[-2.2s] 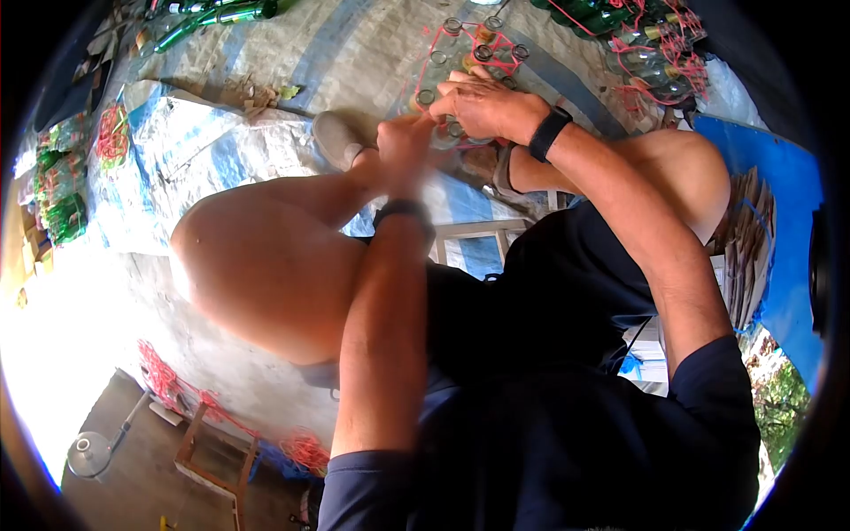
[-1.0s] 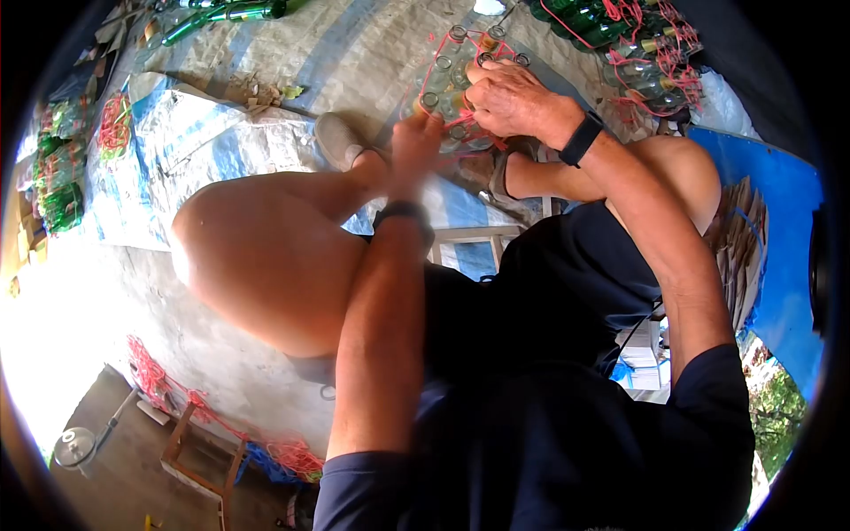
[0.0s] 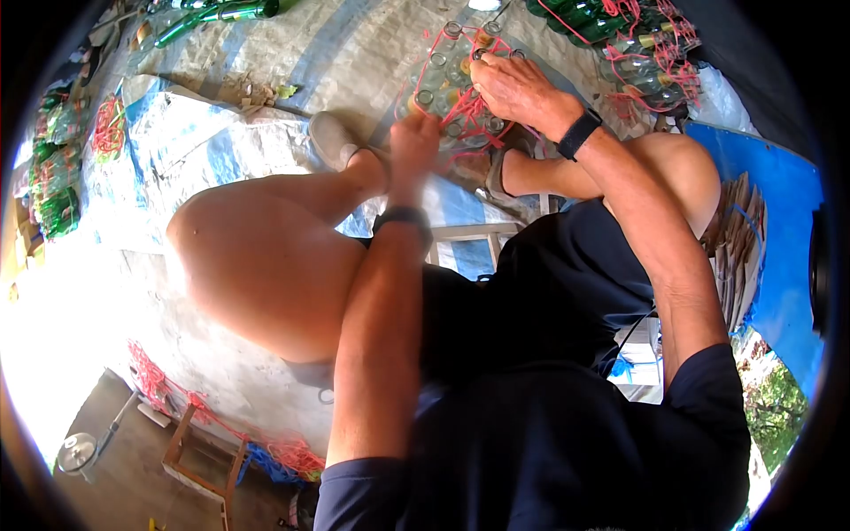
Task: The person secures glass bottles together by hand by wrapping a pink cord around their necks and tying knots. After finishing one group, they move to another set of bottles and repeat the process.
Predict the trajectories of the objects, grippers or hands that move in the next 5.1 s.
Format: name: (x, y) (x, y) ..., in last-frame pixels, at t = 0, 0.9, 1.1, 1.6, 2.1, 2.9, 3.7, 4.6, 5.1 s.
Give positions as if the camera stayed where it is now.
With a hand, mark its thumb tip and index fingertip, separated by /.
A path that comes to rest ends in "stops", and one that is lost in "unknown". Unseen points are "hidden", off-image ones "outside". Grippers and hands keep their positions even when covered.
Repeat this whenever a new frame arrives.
bundle of clear glass bottles: (462, 84) (462, 84) (462, 84) (462, 84) (469, 84) (475, 86) (474, 89) stops
pink cord: (457, 106) (456, 103) (455, 103) (454, 106) (451, 107) (447, 110) (490, 106) (482, 67) (486, 67)
left hand: (430, 114)/(437, 121) (436, 118)/(438, 123) (433, 115)/(439, 122) (432, 118)/(438, 123) (432, 119)/(416, 100) (418, 104)/(425, 84) (454, 131)/(450, 117) (477, 148)/(470, 140) (474, 151)/(465, 151)
right hand: (487, 78)/(485, 72) (478, 78)/(482, 81) (479, 76)/(487, 80) (479, 75)/(475, 76) (484, 86)/(484, 85) (491, 128)/(493, 121) (516, 121)/(512, 115) (498, 127)/(497, 116) (487, 137)/(500, 121)

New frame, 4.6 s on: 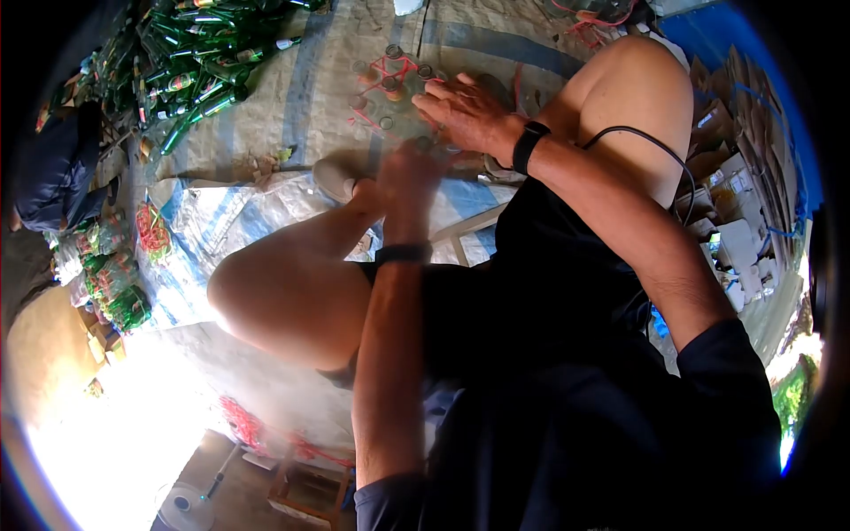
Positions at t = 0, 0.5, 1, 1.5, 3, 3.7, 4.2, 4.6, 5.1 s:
pink cord: (398, 74) (398, 74) (400, 71) (396, 74) (393, 88) (405, 136) (412, 137) stops
left hand: (428, 145)/(424, 139) (424, 149)/(418, 152) (429, 132)/(421, 137) (417, 128)/(409, 131) (413, 142)/(401, 145) (405, 136)/(408, 143) (412, 131)/(410, 142) stops
right hand: (443, 117)/(433, 109) (438, 130)/(438, 112) (436, 110)/(422, 101) (429, 139)/(422, 102) (424, 127)/(409, 135) (426, 123)/(413, 133) (415, 125)/(419, 124) (420, 119)/(419, 117) (429, 116)/(431, 106)

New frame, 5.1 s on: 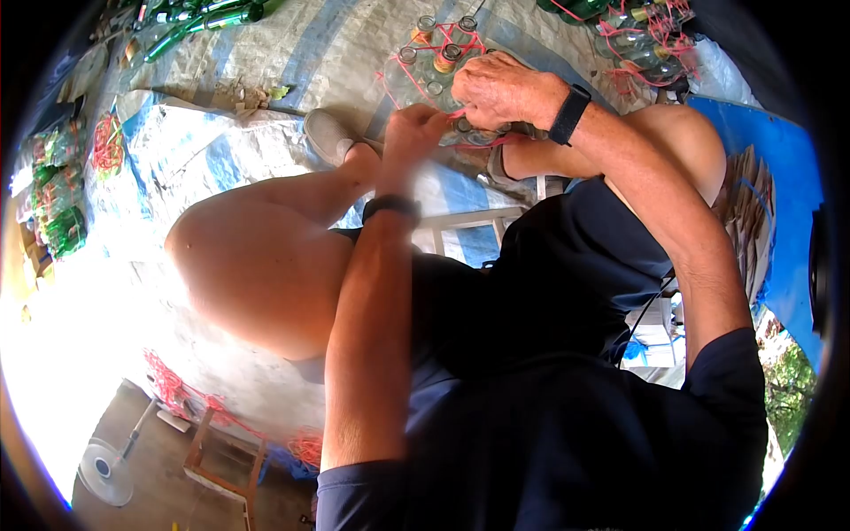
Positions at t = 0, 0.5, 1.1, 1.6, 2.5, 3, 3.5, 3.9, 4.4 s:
pink cord: (456, 114) (461, 110) (467, 107) (470, 102) (472, 99) (472, 102) (471, 105) (471, 160) (440, 232)
left hand: (442, 114)/(442, 117) (447, 111)/(448, 114) (448, 114)/(448, 115) (444, 110)/(452, 111) (457, 102)/(453, 114) (455, 103)/(455, 118) (450, 109)/(436, 124) stops
right hand: (482, 104)/(486, 95) (490, 98)/(500, 92) (501, 84)/(513, 79) (500, 70)/(509, 69) (489, 67)/(495, 68) (485, 70)/(496, 74) (488, 177)/(462, 144) (424, 221)/(429, 215) (470, 170)/(469, 164)

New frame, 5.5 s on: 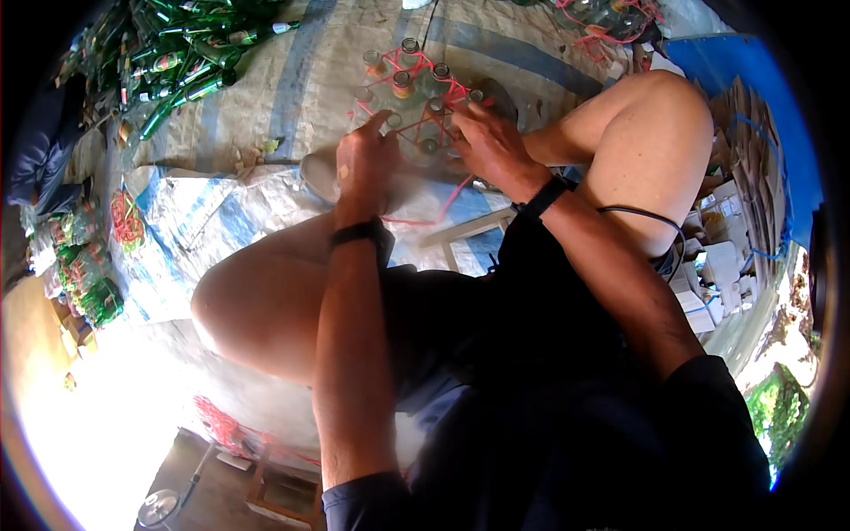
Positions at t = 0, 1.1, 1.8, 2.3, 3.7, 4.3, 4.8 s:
bundle of clear glass bottles: (417, 100) (415, 112) (407, 117) (407, 121) (406, 114) (412, 115) (412, 116)
pink cord: (436, 218) (443, 209) (445, 212) (442, 210) (374, 144) (398, 83) (404, 82)
left hand: (391, 128)/(388, 106) (408, 144)/(401, 126) (412, 151)/(404, 136) (411, 151)/(401, 136) (425, 131)/(418, 135) (398, 118)/(398, 119) (412, 120)/(405, 117)
right hand: (457, 136)/(457, 121) (486, 131)/(472, 115) (448, 138)/(440, 116) (442, 130)/(430, 111) (434, 140)/(435, 108) stops

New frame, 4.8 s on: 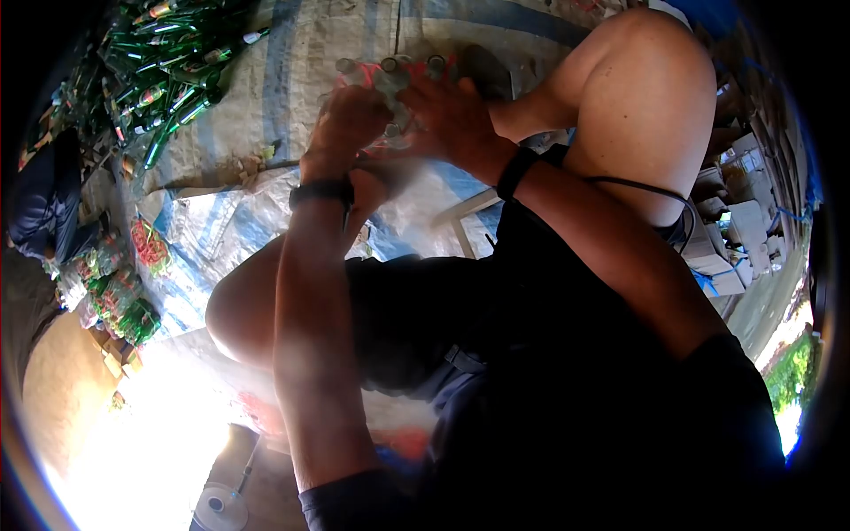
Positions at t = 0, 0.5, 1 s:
left hand: (388, 109)/(381, 106) (385, 110)/(382, 109) (372, 121)/(372, 125)

